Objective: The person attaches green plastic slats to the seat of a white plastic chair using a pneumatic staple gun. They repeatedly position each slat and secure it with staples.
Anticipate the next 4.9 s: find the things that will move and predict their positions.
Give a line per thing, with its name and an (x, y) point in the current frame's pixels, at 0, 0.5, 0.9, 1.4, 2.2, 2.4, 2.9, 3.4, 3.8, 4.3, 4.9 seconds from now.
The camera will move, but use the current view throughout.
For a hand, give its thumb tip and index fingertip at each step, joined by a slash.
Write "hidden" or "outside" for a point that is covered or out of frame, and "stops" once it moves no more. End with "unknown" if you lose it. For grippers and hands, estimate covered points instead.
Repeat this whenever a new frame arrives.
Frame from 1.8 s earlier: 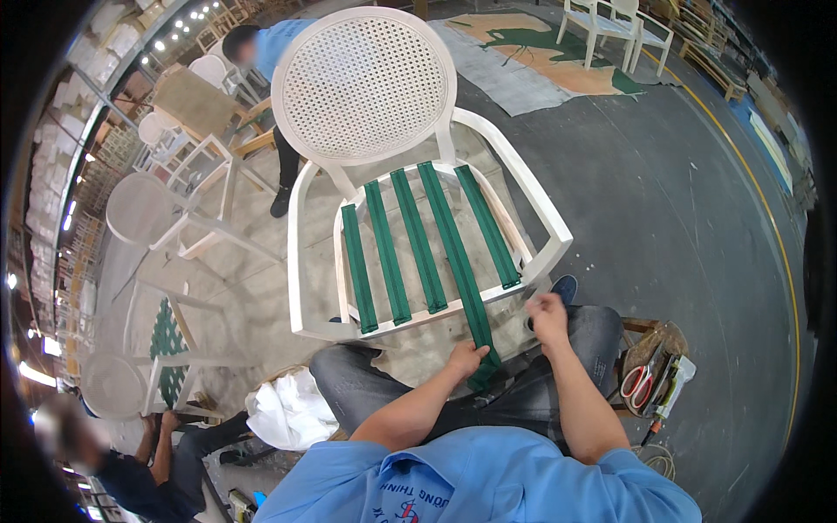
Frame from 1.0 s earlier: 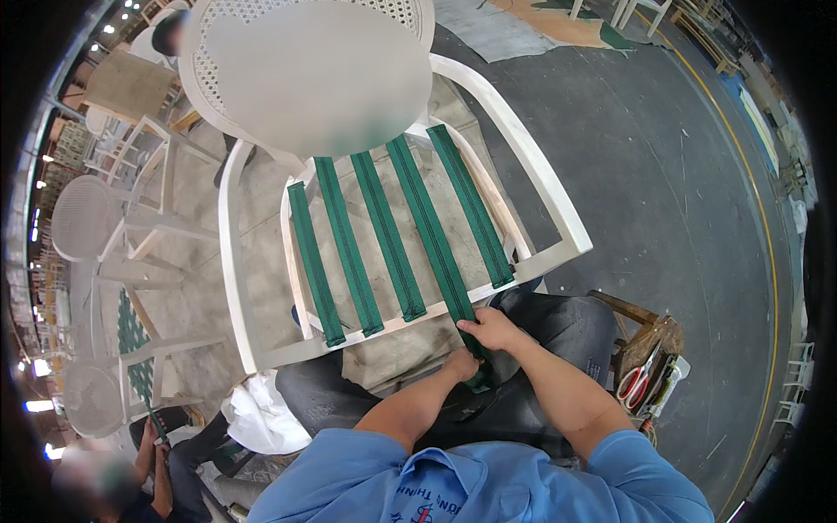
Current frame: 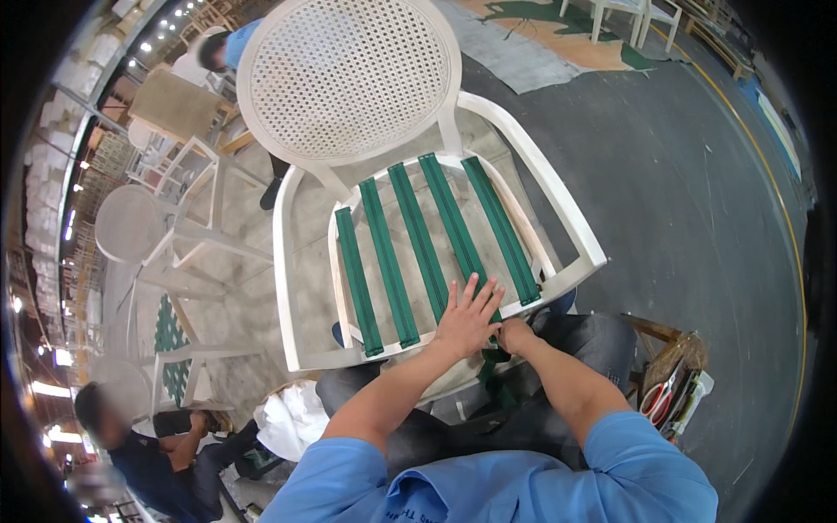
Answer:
long green webbing strap: (494, 350) (499, 338) (493, 325) (483, 293) (492, 349) (487, 347) (485, 367) (489, 365) (496, 361) (503, 366) (499, 332)
left hand: (499, 326)/(502, 289) (498, 328)/(504, 291) (501, 329)/(507, 292) (504, 333)/(509, 299) (480, 361)/(488, 368) (474, 341)/(485, 347) (477, 333)/(482, 333) (473, 328)/(480, 325) (476, 329)/(489, 323) (477, 318)/(485, 315) (479, 293)/(484, 292)
right hand: (490, 335)/(500, 334) (515, 325)/(492, 340) (514, 309)/(488, 301) (515, 295)/(495, 288) (511, 306)/(494, 300) (512, 308)/(496, 302) (513, 304)/(498, 299) (506, 301)/(492, 297) (509, 305)/(496, 302) (509, 308)/(497, 307) (701, 384)/(707, 384)

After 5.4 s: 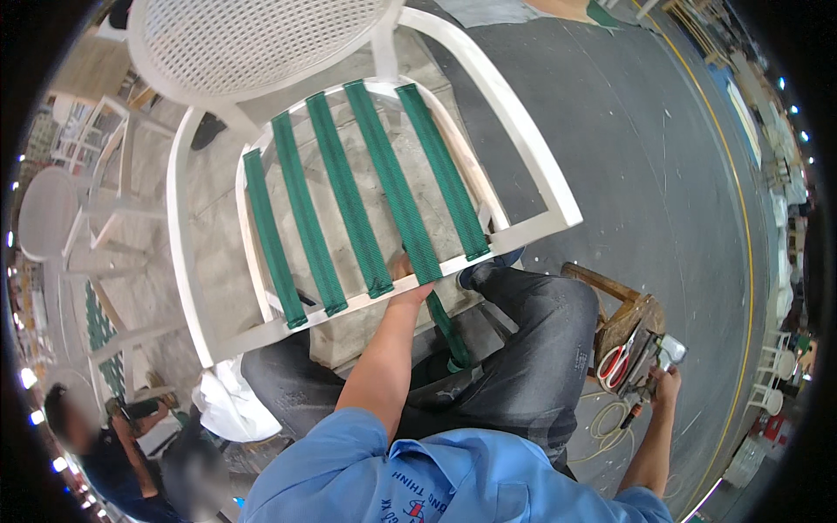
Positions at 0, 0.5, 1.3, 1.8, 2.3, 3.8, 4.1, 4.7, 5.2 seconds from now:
long green webbing strap: (433, 301) (442, 260) (452, 263) (448, 260) (453, 276) (409, 257) (411, 255) (409, 254) (411, 267)
gray pneumatic staple gun: (662, 363) (569, 331) (476, 299) (460, 305) (499, 323) (473, 295) (467, 296) (532, 325) (667, 356)
left hand: (421, 244)/(424, 242) (421, 227)/(429, 242) (418, 228)/(431, 245) (417, 231)/(433, 251) (445, 289)/(445, 282) (412, 225)/(424, 232) (413, 223)/(426, 228) (414, 224)/(423, 232) (425, 277)/(411, 262)
right hand: (655, 364)/(658, 362) (571, 328)/(574, 312) (453, 296)/(461, 292) (438, 300)/(448, 300) (474, 310)/(483, 312) (448, 291)/(458, 285) (441, 293)/(452, 287) (523, 305)/(525, 302) (671, 338)/(667, 341)

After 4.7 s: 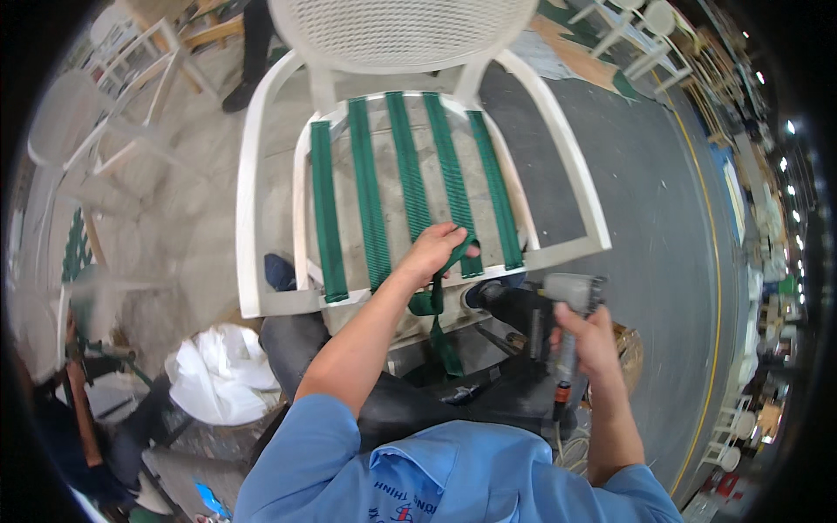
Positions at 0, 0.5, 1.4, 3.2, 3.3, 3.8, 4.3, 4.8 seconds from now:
long green webbing strap: (456, 255) (454, 268) (482, 267) (483, 287) (480, 286) (478, 297) (463, 313) (528, 325)
gray pneumatic staple gun: (569, 320) (652, 380) (642, 378) stops
red-and-white handled scissors: (608, 374) (608, 374) (607, 380) (515, 299) (517, 301) (606, 381) (609, 368) (608, 378)
left hand: (468, 229)/(470, 239) (466, 278)/(453, 264) (486, 288)/(472, 267) (497, 263)/(506, 270) (491, 262)/(500, 269) (488, 279)/(498, 269) (472, 295)/(481, 280) (517, 340)/(528, 297)
right hand: (559, 307)/(557, 307) (653, 366)/(649, 369) (608, 371)/(620, 365) (506, 308)/(512, 281) (509, 313)/(517, 285) (602, 367)/(618, 357) (594, 373)/(608, 367) (543, 327)/(532, 318)

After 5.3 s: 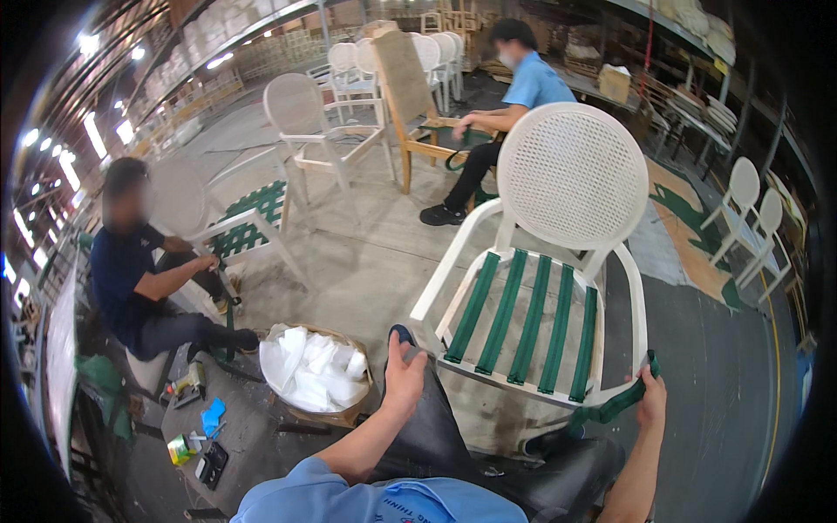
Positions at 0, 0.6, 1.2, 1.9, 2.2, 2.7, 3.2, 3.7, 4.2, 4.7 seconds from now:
white armchair with round cane back: (539, 290) (558, 307) (552, 301) (556, 334) (574, 349) (565, 352) stops
long green webbing strap: (628, 395) (605, 436) (595, 408) (585, 427) (577, 450) (524, 466) (522, 416) (522, 413) (543, 390) (555, 368)
left hand: (429, 356)/(401, 335) (439, 283)/(407, 272) (507, 419)/(514, 382) (464, 418)/(479, 395) (437, 415)/(449, 392) (491, 393)/(490, 389) (543, 364)/(531, 370) (546, 374)/(555, 376) (551, 356)/(558, 356) (550, 317)/(556, 319)
right hand: (651, 362)/(643, 370) (621, 406)/(613, 410) (627, 380)/(616, 384) (609, 404)/(599, 406) (584, 437)/(575, 438) (531, 441)/(524, 443) (536, 390)/(531, 390) (538, 386)/(534, 385) (542, 413)/(544, 408) (575, 406)/(568, 401)

